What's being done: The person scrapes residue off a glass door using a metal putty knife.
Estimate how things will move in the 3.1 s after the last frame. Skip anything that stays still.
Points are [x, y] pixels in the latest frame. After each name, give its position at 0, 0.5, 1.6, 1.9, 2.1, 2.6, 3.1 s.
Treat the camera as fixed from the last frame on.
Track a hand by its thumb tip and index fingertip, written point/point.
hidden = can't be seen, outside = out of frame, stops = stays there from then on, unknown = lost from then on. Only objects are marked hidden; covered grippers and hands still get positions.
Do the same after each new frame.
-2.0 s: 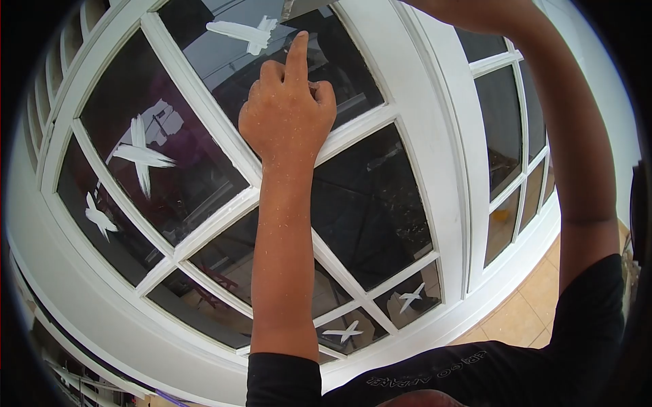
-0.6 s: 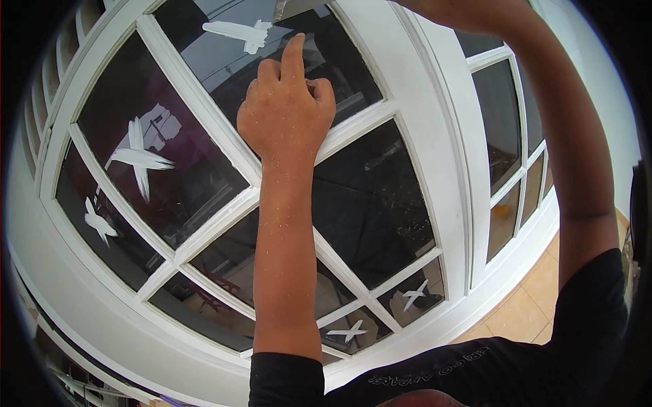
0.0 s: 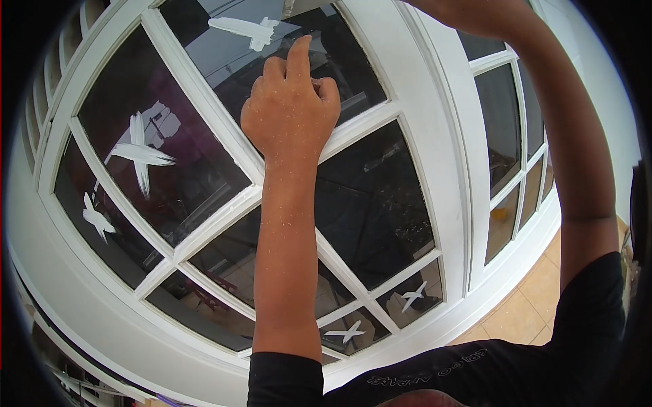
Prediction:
metal putty knife: [309, 5] [303, 3] [443, 7] [532, 105] [557, 146] [556, 177] [534, 195]
dark red sandpaper piece: hidden hidden hidden hidden hidden [359, 399] [292, 394]
left hand: [312, 82]/[302, 44] [312, 81]/[303, 48] [294, 71]/[271, 27] [280, 55]/[249, 21] [297, 63]/[282, 26] [329, 401]/[341, 390] [266, 387]/[251, 384]
right hand: outside outside [497, 39]/[477, 17] [562, 141]/[555, 119] [573, 182]/[571, 166] [562, 203]/[562, 193] [545, 217]/[545, 204]

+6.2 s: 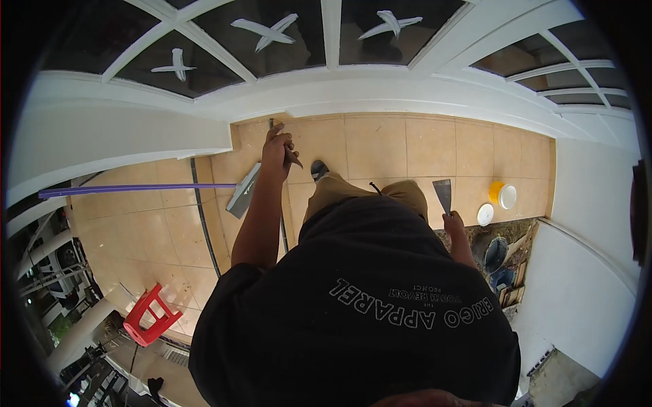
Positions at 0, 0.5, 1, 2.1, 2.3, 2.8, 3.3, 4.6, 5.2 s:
metal putty knife: [445, 200] [398, 146] [446, 106] [462, 145] [475, 153] [505, 157] [461, 133] hidden hidden
dark red sandpaper piece: [293, 158] [355, 129] [371, 112] [429, 122] [452, 133] [472, 151] hidden hidden hidden
left hand: [286, 131]/[284, 125] [355, 116]/[352, 100] [366, 94]/[361, 86] [460, 107]/[452, 108] [481, 123]/[472, 128] [499, 130]/[493, 133] [450, 120]/[447, 105] unknown
right hand: [445, 217]/[450, 215] [417, 161]/[420, 153] [453, 139]/[451, 124] [471, 167]/[464, 158] [484, 173]/[476, 165] [503, 186]/[500, 169] [470, 156]/[469, 143] unknown

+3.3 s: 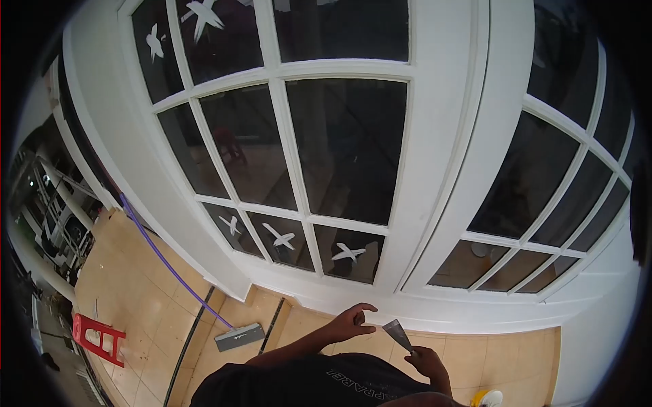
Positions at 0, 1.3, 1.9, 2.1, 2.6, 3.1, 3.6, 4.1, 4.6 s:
metal putty knife: [402, 339] outside outside outside outside outside outside outside outside
left hand: [372, 323]/[375, 312] [329, 14]/outside [340, 20]/outside [344, 21]/outside [347, 18]/outside [338, 18]/outside [337, 21]/outside [337, 19]/outside [332, 11]/outside
right hand: [406, 357]/[410, 348] [432, 12]/outside outside outside outside outside outside outside outside

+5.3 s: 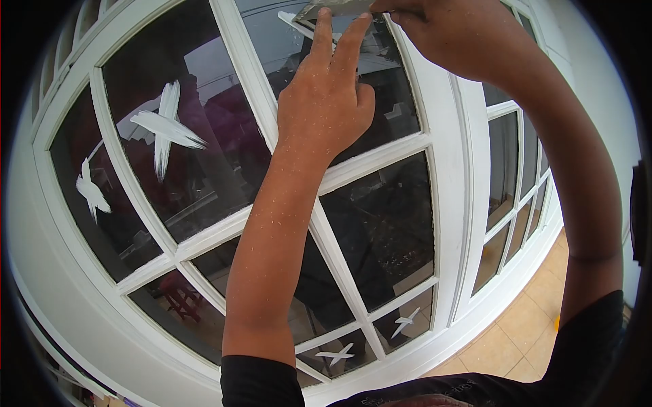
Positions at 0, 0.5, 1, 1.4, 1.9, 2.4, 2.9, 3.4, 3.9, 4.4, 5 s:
metal putty knife: [352, 7] outside [413, 38] [405, 35] [402, 34] [405, 34] [401, 35] [398, 35] [398, 33] [405, 34] [398, 30]
left hand: [356, 85]/[362, 17] [352, 90]/[364, 20] [370, 112]/[414, 70] [366, 110]/[408, 67] [363, 109]/[402, 64] [368, 106]/[407, 68] [362, 108]/[401, 65] [362, 109]/[399, 66] [370, 112]/[406, 67] [368, 107]/[410, 72] [368, 107]/[408, 71]
right hand: [427, 21]/[403, 25] [422, 12]/[399, 11] [458, 57]/[444, 49] [452, 54]/[436, 46] [456, 59]/[441, 53] [460, 57]/[444, 50] [456, 56]/[440, 51] [457, 57]/[440, 51] [456, 43]/[441, 38] [457, 49]/[439, 41] [452, 45]/[431, 37]

